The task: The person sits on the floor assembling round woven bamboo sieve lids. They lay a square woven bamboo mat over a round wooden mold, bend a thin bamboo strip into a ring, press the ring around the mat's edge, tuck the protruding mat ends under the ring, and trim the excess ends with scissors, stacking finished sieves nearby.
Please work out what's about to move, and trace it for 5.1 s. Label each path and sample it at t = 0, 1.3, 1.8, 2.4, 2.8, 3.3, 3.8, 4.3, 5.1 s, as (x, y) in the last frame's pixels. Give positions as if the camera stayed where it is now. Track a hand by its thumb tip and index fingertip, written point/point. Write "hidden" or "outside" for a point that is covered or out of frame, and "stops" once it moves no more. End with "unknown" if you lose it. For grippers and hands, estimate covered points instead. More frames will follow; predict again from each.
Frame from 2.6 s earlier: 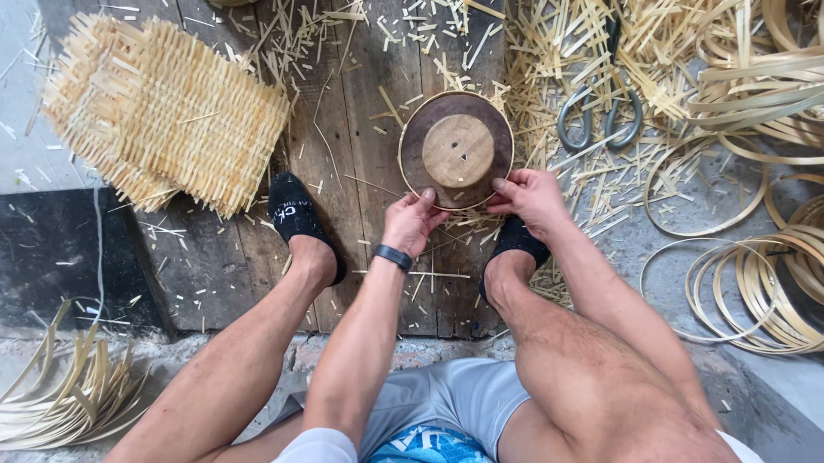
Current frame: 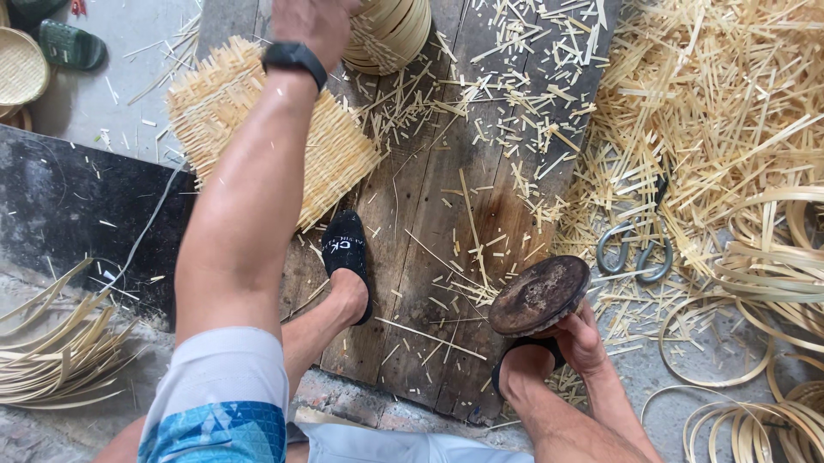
woven bamboo mat: hidden (495, 234) (485, 242) (494, 251) stops
thin bamboo ring: hidden hidden hidden (699, 350) (711, 340) (613, 438) (566, 421) (511, 206) (506, 298)
left hand: (355, 9)/(348, 3) (472, 301)/(482, 273) (432, 243)/(423, 228) (397, 210)/(380, 191) (614, 391)/(632, 379) (561, 309)/(575, 343) (526, 238)/(503, 300) (412, 168)/(449, 191) (478, 216)/(458, 240)
right hand: (562, 314)/(552, 292) (535, 256)/(538, 248) (532, 269)/(539, 261) (654, 377)/(654, 374) outside/(810, 388) (592, 388)/(613, 376) (533, 319)/(539, 311) (506, 341)/(524, 329) (594, 238)/(594, 280)

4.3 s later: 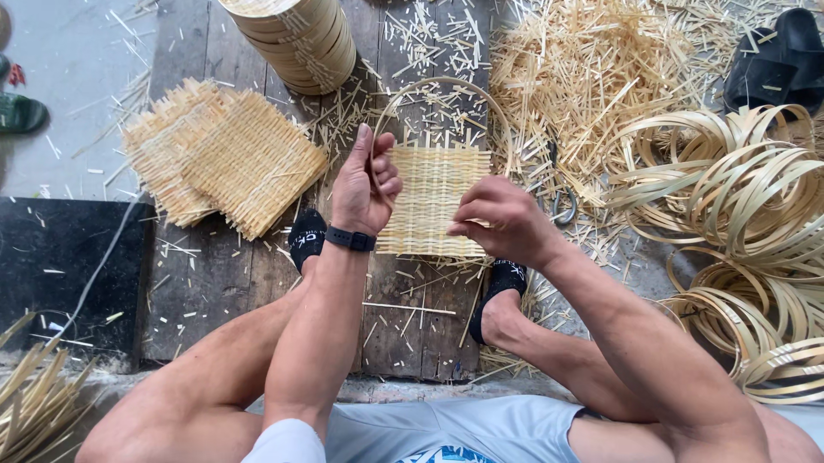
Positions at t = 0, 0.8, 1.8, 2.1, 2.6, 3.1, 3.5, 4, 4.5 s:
woven bamboo mat: (434, 199) (434, 199) (434, 199) (434, 199) (434, 199) (434, 199) (453, 199) (441, 210) (438, 211)
thin bamboo ring: (438, 148) (451, 221) (434, 215) (430, 216) (423, 223) (423, 222) (439, 220) stops
left hand: (360, 130)/(390, 146) (416, 160)/(405, 182) (389, 208)/(384, 202) (388, 204)/(382, 199) (386, 210)/(380, 207) (386, 212)/(380, 209) (426, 182)/(430, 175) (428, 182)/(429, 182) (439, 196)/(425, 187)
right hand: (454, 234)/(465, 218) (500, 160)/(509, 193) (478, 211)/(481, 206) (475, 210)/(477, 205) (467, 213)/(470, 212) (465, 213)/(470, 210) (408, 261)/(407, 221) (441, 189)/(436, 183) (502, 154)/(498, 169)

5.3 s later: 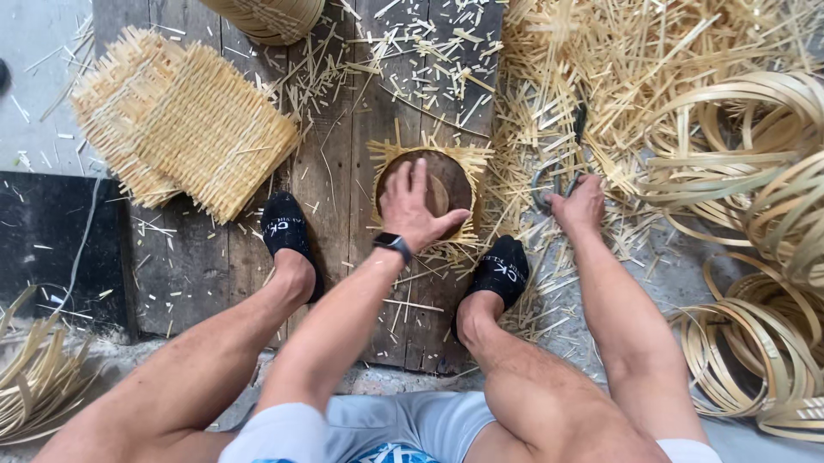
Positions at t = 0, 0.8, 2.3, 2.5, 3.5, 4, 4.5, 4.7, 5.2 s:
round wooden mold: (426, 193) (433, 198) (431, 204) (429, 199) (431, 204) (432, 203) (436, 205) (431, 206) (437, 216)
large metal scissors: (570, 165) (502, 195) (499, 182) (511, 183) (502, 185) (508, 185) (497, 181) (507, 183) (578, 171)
woven bamboo mat: (429, 193) (435, 198) (430, 202) (427, 198) (431, 202) (432, 203) (436, 205) (431, 206) (438, 215)
thin bamboo ring: (426, 194) (433, 198) (430, 204) (427, 199) (431, 204) (432, 203) (436, 205) (431, 206) (438, 215)
left hand: (458, 215)/(417, 160) (456, 219)/(428, 166) (420, 238)/(453, 181) (452, 231)/(423, 165) (443, 248)/(457, 185) (436, 244)/(459, 187) (445, 245)/(457, 183) (424, 246)/(458, 194) (426, 176)/(403, 155)
right hand: (548, 196)/(572, 188) (517, 214)/(544, 204) (522, 193)/(542, 189) (522, 194)/(543, 184) (529, 190)/(545, 191) (535, 184)/(549, 188) (530, 190)/(543, 183) (535, 193)/(553, 196) (526, 212)/(545, 199)

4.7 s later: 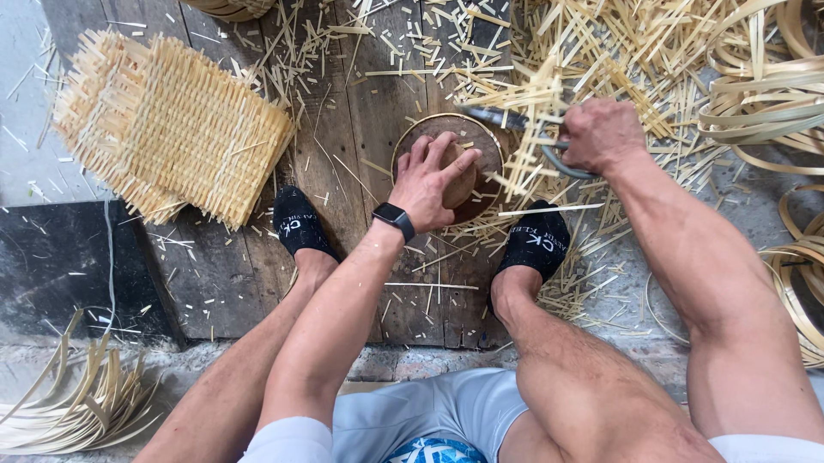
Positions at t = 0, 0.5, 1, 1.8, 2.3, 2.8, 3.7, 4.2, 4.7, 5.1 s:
round wooden mold: (449, 168) (458, 178) (460, 183) (461, 164) (457, 161) (484, 172) (555, 162) (563, 163) (528, 154) (465, 144)
large metal scissors: (534, 127) (621, 98) stops
woven bamboo mat: (449, 168) (458, 177) (461, 182) (461, 164) (452, 159) (464, 152) (439, 136) hidden hidden hidden
thin bamboo ring: (449, 168) (458, 177) (461, 182) (461, 164) (452, 159) (470, 155) (439, 136) hidden hidden hidden
left hand: (447, 215)/(478, 151) (439, 135)/(409, 115) (454, 120)/(445, 116) (412, 173)/(420, 175) (428, 196)/(426, 176) (438, 155)/(445, 141) (394, 186)/(416, 169) unknown
right hand: (568, 133)/(590, 134) (559, 157)/(581, 138) (504, 163)/(510, 165) (517, 177)/(512, 177) (500, 183)/(520, 162) (474, 201)/(500, 157) (573, 182)/(558, 150) (582, 179)/(567, 158) (566, 168)/(530, 145) (530, 139)/(505, 144)

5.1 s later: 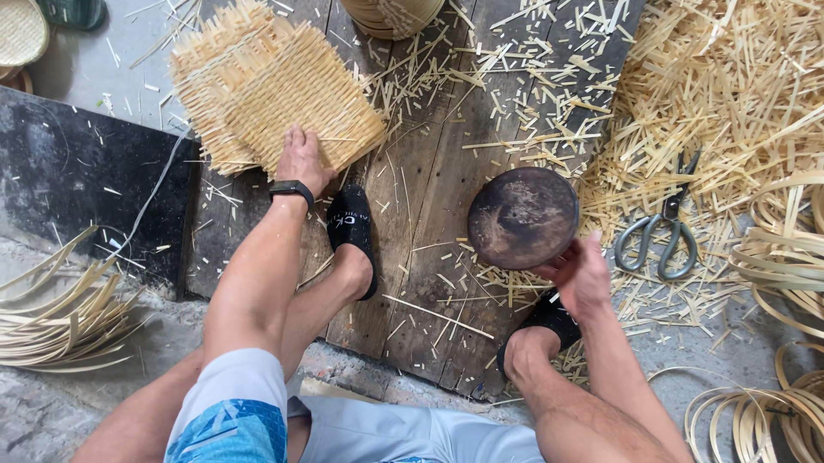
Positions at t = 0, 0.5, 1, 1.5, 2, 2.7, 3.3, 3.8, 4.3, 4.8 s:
round wooden mold: (523, 219) (504, 207) (504, 207) (504, 207) hidden hidden hidden hidden hidden hidden
woven bamboo mat: hidden (302, 105) (303, 105) (421, 145) (517, 217) (511, 228) stops
thin bamboo ring: hidden hidden hidden hidden hidden hidden (760, 380) (798, 424) (702, 316) (632, 425)
left hand: (333, 174)/(311, 136) (336, 168)/(307, 120) (331, 171)/(310, 138) (395, 197)/(405, 185) (462, 218)/(443, 185) (418, 201)/(391, 178) (390, 184)/(371, 160) (532, 253)/(533, 233) (586, 240)/(609, 243) (590, 257)/(621, 281)
right hand: (582, 235)/(557, 231) (533, 253)/(523, 251) (538, 264)/(529, 260) (569, 251)/(551, 245) (546, 234)/(554, 234) (712, 297)/(748, 312) (732, 403)/(717, 389) outside (673, 414)/(655, 390) (601, 344)/(622, 330)

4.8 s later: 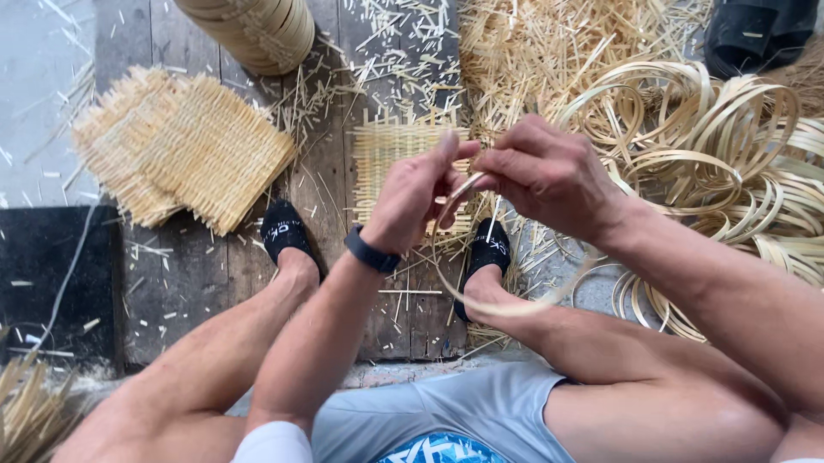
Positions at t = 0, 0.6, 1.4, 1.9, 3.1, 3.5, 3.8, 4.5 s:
woven bamboo mat: (406, 174) (406, 174) (406, 174) (406, 174) (406, 174) (406, 174) (406, 174) (422, 166)
thin bamboo ring: (515, 242) (471, 194) (427, 173) (431, 168) (412, 189) (413, 186) (414, 186) (420, 181)
left hand: (444, 135)/(479, 158) (406, 122)/(435, 153) (372, 113)/(370, 145) (348, 122)/(374, 147) (366, 187)/(360, 179) (367, 190)/(361, 182) (369, 191)/(362, 184) (397, 155)/(393, 144)
right hand: (470, 186)/(476, 167) (478, 137)/(481, 124) (508, 124)/(502, 165) (509, 123)/(494, 159) (457, 181)/(460, 177) (456, 174)/(461, 177) (457, 174)/(461, 174) (402, 228)/(402, 180)

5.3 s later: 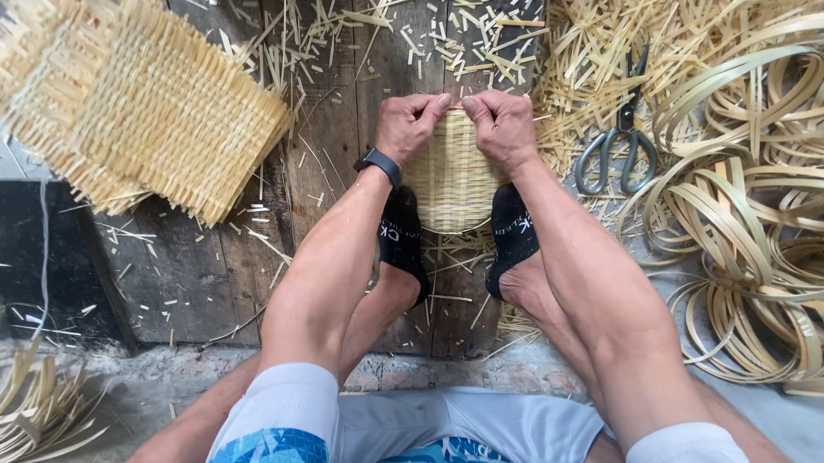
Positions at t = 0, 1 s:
large metal scissors: (622, 132) (614, 117)
left hand: (444, 99)/(445, 101) (451, 192)/(430, 157)
right hand: (464, 102)/(466, 111) (581, 160)/(628, 133)

